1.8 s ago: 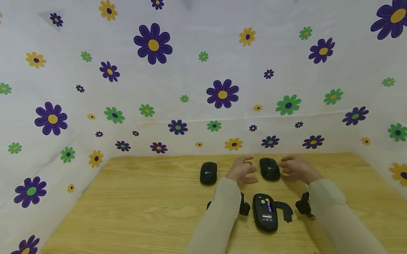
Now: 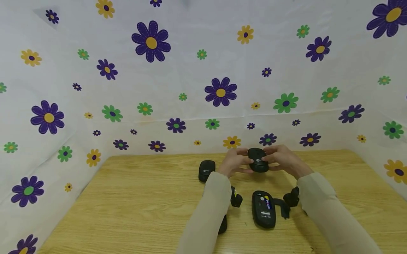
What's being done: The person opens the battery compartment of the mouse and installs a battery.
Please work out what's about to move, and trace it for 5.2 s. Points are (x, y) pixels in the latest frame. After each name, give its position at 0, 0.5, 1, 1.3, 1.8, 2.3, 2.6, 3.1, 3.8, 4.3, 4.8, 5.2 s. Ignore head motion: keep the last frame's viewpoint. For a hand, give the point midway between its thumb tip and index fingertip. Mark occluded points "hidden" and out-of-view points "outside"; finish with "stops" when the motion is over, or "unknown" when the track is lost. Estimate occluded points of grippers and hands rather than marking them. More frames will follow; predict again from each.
black wireless mouse: (258, 159) (254, 159) (252, 160) (251, 162) (247, 167) (245, 173) (244, 177) (244, 189) (243, 200) stops
left hand: (251, 154) (247, 153) (245, 154) (243, 157) (240, 161) (238, 166) (236, 170) (237, 181) (235, 190) (235, 192) (236, 194) (240, 196)
right hand: (262, 154) (258, 153) (258, 154) (255, 156) (251, 160) (250, 165) (250, 169) (250, 180) (250, 190) (251, 191) (250, 193) (249, 197)

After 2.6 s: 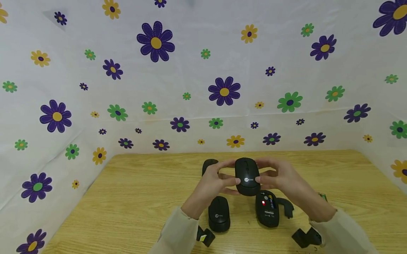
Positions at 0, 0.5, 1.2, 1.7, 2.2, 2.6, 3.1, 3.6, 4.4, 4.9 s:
black wireless mouse: (247, 176) (247, 188) (246, 199) (246, 199) (245, 197) (248, 196) (248, 203) stops
black battery cover: hidden hidden hidden hidden hidden (250, 181) (250, 186) stops
left hand: (240, 169) (240, 180) (238, 189) (238, 191) (239, 193) (243, 195) stops
right hand: (253, 168) (253, 179) (253, 189) (254, 190) (253, 192) (252, 196) (249, 185) (249, 189) stops

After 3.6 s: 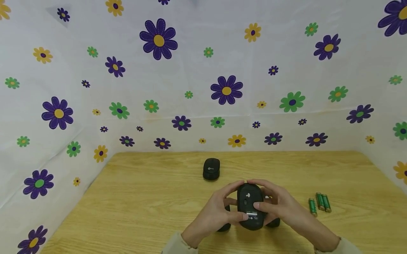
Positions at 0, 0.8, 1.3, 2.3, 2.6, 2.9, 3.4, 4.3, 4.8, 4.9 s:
black battery cover: (253, 189) (254, 190) (252, 187) (252, 182) (254, 174) (259, 167) (267, 161) (271, 155) stops
right hand: (250, 188) (250, 189) (248, 187) (247, 182) (252, 172) (257, 164) (264, 159) (269, 152) (272, 152) (272, 152)

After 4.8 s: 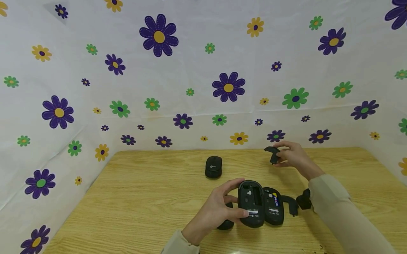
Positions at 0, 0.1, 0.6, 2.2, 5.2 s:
black battery cover: (274, 152) (275, 152) (276, 158) (275, 162) (275, 162)
right hand: (274, 150) (275, 150) (277, 155) (301, 162) unknown

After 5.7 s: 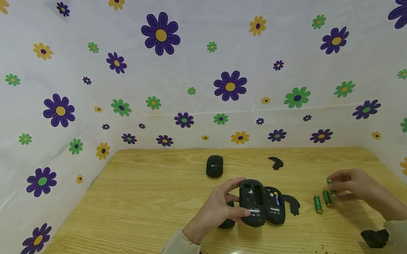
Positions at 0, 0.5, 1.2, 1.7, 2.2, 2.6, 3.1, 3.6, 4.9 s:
green AA battery: (332, 188) (322, 183) (309, 177) (300, 176) (289, 175) (282, 177) (274, 178) (265, 180) (255, 191)
right hand: (326, 180) (318, 175) (304, 171) (295, 169) (286, 168) (280, 169) (273, 171) (263, 172) (253, 181)

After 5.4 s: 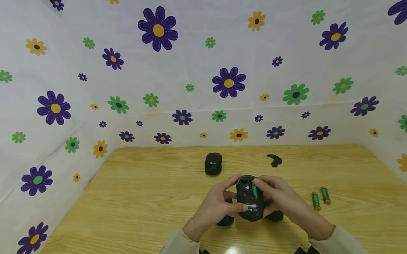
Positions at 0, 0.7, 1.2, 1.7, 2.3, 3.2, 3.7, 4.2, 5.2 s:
black wireless mouse: (250, 198) (251, 199) (252, 200) (253, 200) (256, 191) (258, 171) (259, 163) (261, 160) (261, 158)
green AA battery: (255, 190) (256, 191) (257, 193) (257, 194) (260, 185) (262, 164) (263, 157) (265, 154) (264, 152)
left hand: (245, 188) (246, 188) (248, 189) (248, 189) (251, 182) (251, 164) (253, 158) stops
right hand: (249, 180) (251, 181) (251, 184) (252, 185) (255, 175) (262, 157) (265, 152) (266, 149) (267, 152)

